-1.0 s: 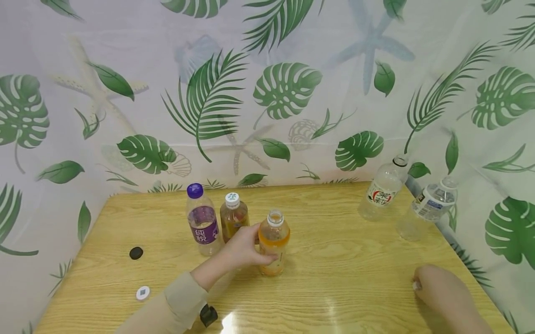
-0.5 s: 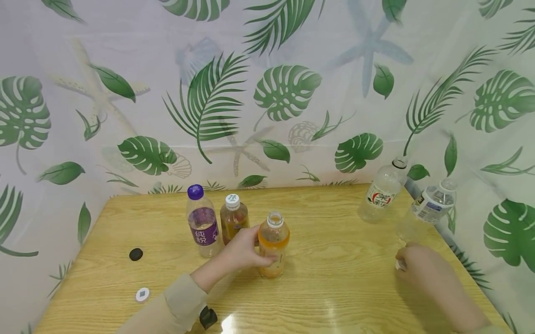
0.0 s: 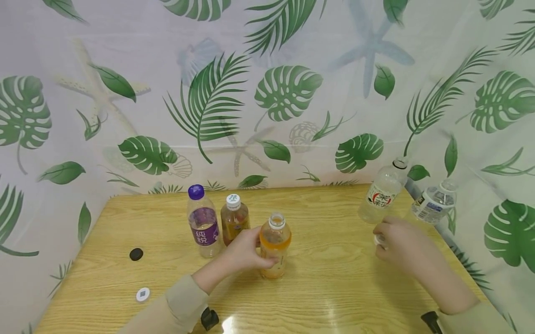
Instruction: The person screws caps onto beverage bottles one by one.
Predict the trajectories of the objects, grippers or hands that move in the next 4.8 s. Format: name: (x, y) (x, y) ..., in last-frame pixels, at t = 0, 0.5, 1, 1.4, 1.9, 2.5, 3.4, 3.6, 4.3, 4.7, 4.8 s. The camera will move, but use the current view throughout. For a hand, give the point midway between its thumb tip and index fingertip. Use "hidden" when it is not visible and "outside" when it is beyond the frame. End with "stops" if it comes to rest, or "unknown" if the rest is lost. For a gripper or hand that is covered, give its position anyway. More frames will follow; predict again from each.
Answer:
white bottle cap with QR code: (378, 239) (363, 215) (342, 202) (324, 198) (304, 203) (284, 216) (277, 221) (278, 224) (277, 218) stops
right hand: (377, 236) (360, 213) (342, 201) (325, 196) (308, 200) (289, 212) (283, 218) (283, 220) (283, 219) (280, 213) (281, 214)

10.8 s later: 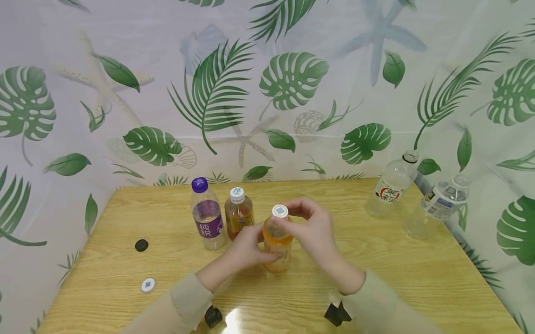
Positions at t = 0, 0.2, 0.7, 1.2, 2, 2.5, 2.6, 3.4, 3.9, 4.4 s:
right hand: (285, 209) (282, 209) (282, 210) (283, 211) (283, 211) (288, 221) (289, 223) (291, 233) stops

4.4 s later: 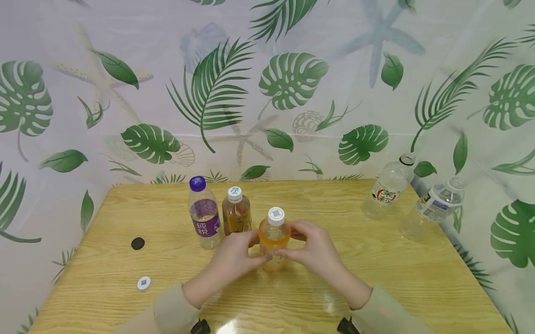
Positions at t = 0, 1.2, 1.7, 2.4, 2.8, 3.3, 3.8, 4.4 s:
orange-labeled plastic bottle: (274, 240) (272, 218) (272, 217) stops
white bottle cap with QR code: (276, 215) (272, 192) (273, 189) (269, 186) stops
left hand: (278, 240) (276, 222) (273, 220) (272, 224) stops
right hand: (286, 233) (284, 212) (283, 210) (279, 207) (279, 207) (278, 207) (278, 208) (282, 204)

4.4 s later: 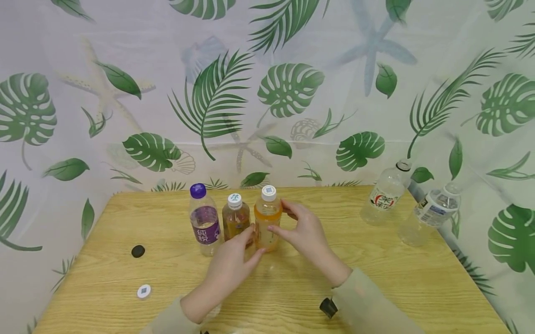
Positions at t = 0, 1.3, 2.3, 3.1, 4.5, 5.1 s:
left hand: (270, 230) (227, 218) (179, 217) (160, 218) (158, 235) (157, 245)
right hand: (282, 209) (322, 185) (378, 165) (401, 162) (395, 177) (383, 183)

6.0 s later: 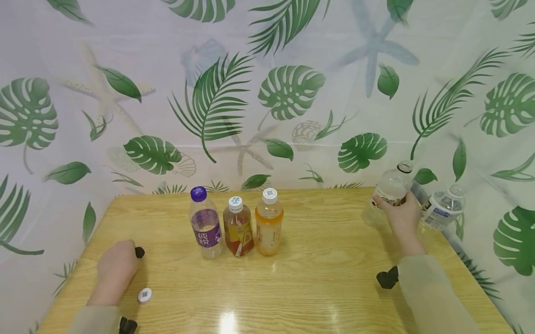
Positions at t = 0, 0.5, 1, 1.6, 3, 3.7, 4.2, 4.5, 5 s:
clear bottle with white label and black neck ring: (388, 194) (388, 193) (388, 193) (386, 189) (346, 182) (319, 211) (303, 232) (293, 241) (282, 249)
right hand: (383, 190) (383, 190) (382, 192) (380, 189) (342, 186) (320, 209) (304, 227) (296, 237) (285, 244)

